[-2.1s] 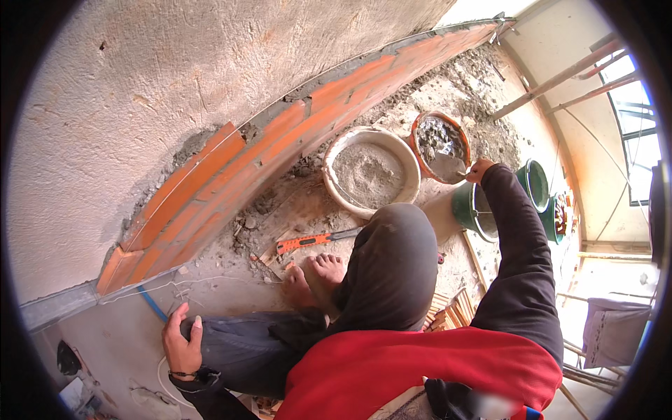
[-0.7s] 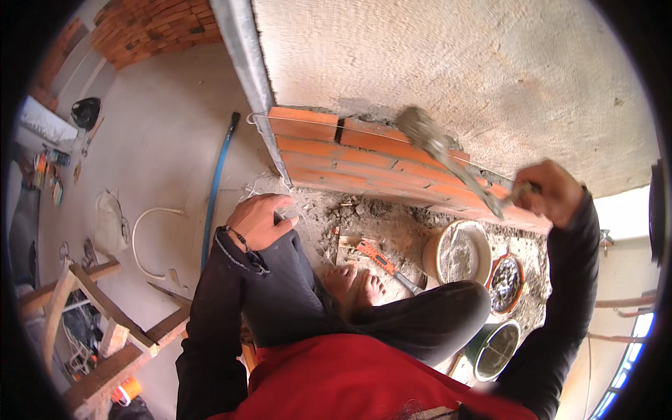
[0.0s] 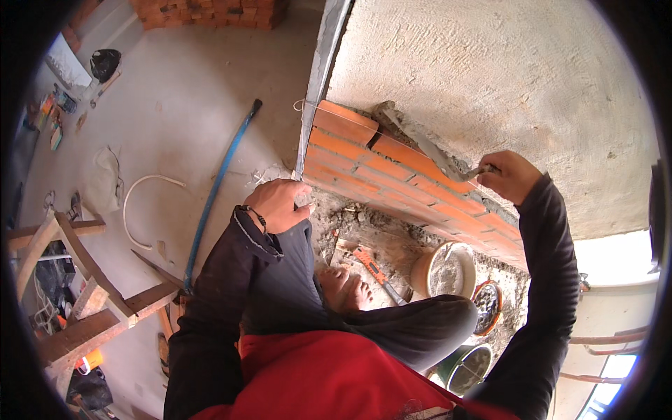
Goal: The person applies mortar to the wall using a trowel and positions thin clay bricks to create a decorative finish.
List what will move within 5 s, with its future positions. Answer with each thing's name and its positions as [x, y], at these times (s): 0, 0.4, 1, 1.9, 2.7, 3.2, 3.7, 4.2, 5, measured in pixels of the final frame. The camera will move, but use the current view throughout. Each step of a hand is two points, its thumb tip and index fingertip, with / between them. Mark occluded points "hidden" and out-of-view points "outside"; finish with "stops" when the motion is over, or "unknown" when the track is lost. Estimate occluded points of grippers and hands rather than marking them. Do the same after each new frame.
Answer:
metal masonry trowel: [436, 154] [449, 137] [453, 137] [437, 143] [437, 153] [425, 153] [418, 138] [401, 112] [396, 112]
left hand: [309, 208]/[305, 190] [308, 207]/[304, 190] [306, 206]/[302, 189] [300, 203]/[297, 189] stops
right hand: [484, 180]/[485, 180] [480, 198]/[484, 183] [473, 198]/[478, 183] [459, 190]/[462, 176] [456, 197]/[461, 183] [442, 195]/[448, 185] [435, 184]/[443, 172] [437, 162]/[442, 150] [434, 166]/[439, 154]

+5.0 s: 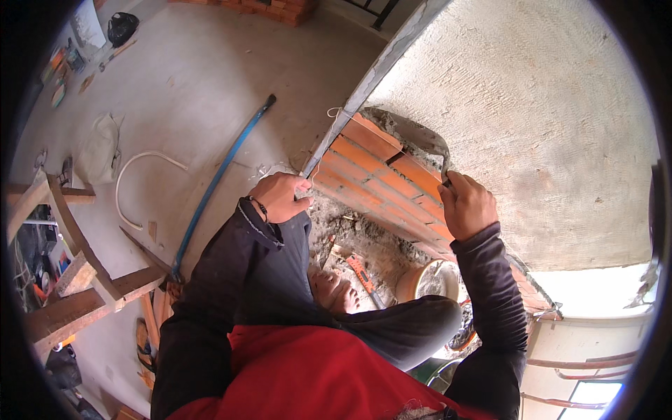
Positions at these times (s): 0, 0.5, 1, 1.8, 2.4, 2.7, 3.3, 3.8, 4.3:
metal masonry trowel: [420, 135] [428, 141] [429, 158] [458, 176] [512, 255] [471, 345] [422, 360] [441, 345] [460, 360]
left hand: [310, 201]/[307, 187] [309, 200]/[306, 186] [307, 199]/[304, 187] [305, 201]/[302, 187] [284, 190]/[286, 181] [288, 190]/[290, 182] [287, 191]/[289, 183] [289, 192]/[290, 184] [294, 196]/[295, 184]
right hand: [446, 189]/[452, 180] [450, 194]/[457, 184] [439, 203]/[448, 195] [467, 225]/[474, 213] [492, 299]/[501, 294] [447, 358]/[451, 356] [397, 372]/[407, 370] [432, 358]/[421, 358] [460, 382]/[458, 380]

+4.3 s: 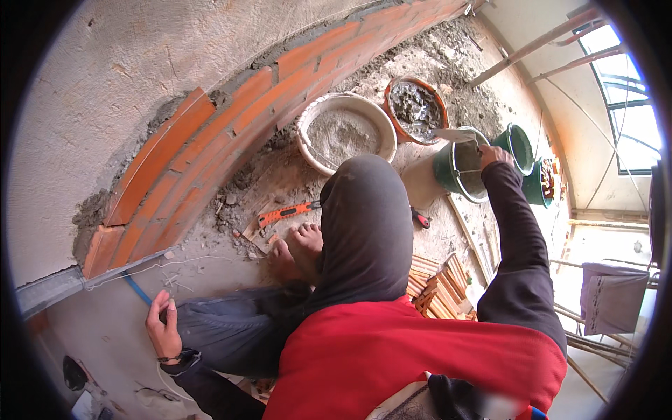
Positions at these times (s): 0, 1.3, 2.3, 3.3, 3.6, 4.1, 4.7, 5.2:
metal masonry trowel: [458, 135] [427, 134] [428, 131] [378, 66] [176, 103] [173, 101] [171, 89] [166, 101]
right hand: [484, 154]/[480, 152] [427, 167]/[431, 162] [441, 158]/[440, 152] [405, 114]/[411, 109] [253, 96]/[266, 78] [240, 95]/[256, 74] [238, 90]/[253, 70] [224, 102]/[238, 80]

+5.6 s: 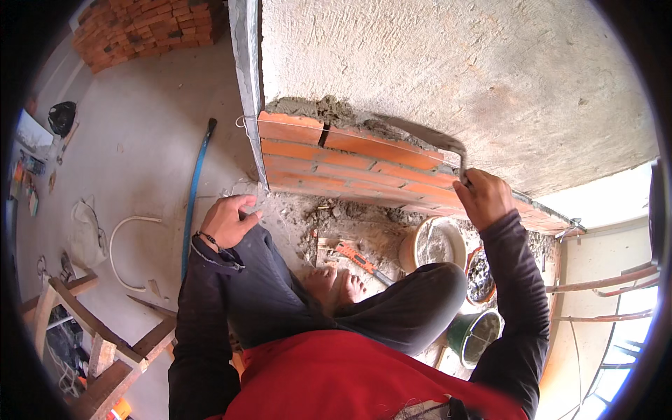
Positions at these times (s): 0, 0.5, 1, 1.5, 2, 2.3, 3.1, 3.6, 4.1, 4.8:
metal masonry trowel: [433, 136] [429, 151] [453, 153] [466, 151] [466, 152] [462, 157] [424, 133] [409, 125] [401, 130] [408, 124]
right hand: [458, 184]/[468, 183] [463, 187]/[477, 191] [487, 189]/[495, 188] [498, 190]/[504, 185] [493, 190]/[501, 185] [482, 185]/[491, 180] [443, 176]/[455, 170] [441, 169]/[451, 166] [434, 172]/[445, 167] [441, 167]/[452, 165]

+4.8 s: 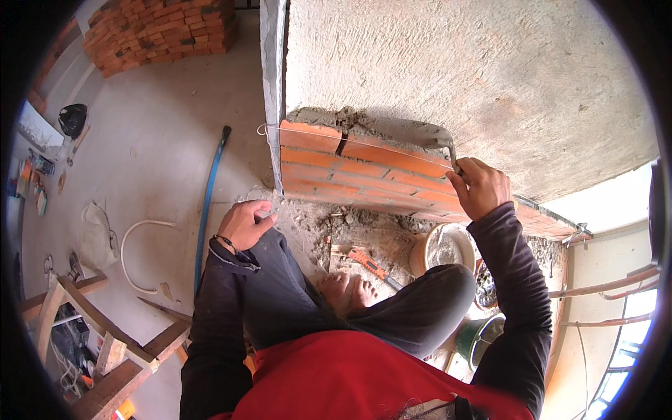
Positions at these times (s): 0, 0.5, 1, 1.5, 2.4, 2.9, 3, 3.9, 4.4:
metal masonry trowel: [420, 133] [420, 133] [513, 195] [474, 318] [491, 298] [487, 288] [488, 293] [486, 303] [495, 291]
left hand: [274, 218]/[268, 206] [273, 219]/[266, 205] [257, 217]/[257, 205] [266, 218]/[267, 207] [261, 216]/[261, 204] [258, 217]/[257, 205] [264, 217]/[263, 206] stops
right hand: [451, 174]/[462, 172] [460, 167]/[467, 162] [516, 244]/[516, 245] [466, 332]/[464, 340] [489, 325]/[493, 323] [486, 308]/[487, 311] [483, 309]/[484, 312] [466, 318]/[469, 321] [489, 306]/[486, 314]

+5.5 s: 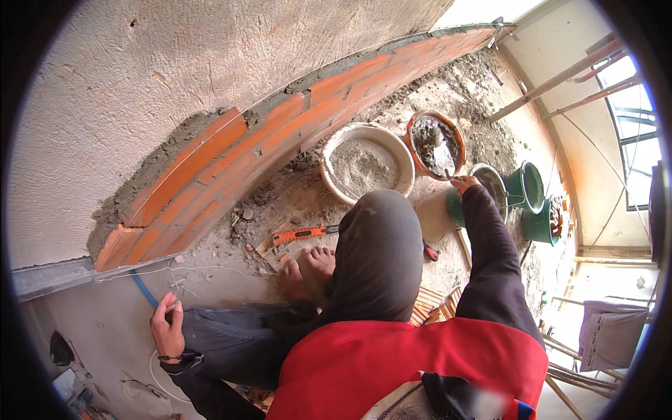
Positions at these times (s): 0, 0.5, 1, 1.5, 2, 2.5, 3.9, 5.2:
metal masonry trowel: [443, 163] [457, 142] [318, 196] [173, 176] [200, 189] [195, 180] [192, 203] [208, 198]
right hand: [450, 181]/[453, 185] [469, 169]/[474, 169] [390, 197]/[389, 181] [215, 149]/[218, 149] [230, 155]/[230, 144] [249, 165]/[249, 157] [240, 178]/[236, 169] [254, 175]/[249, 168]

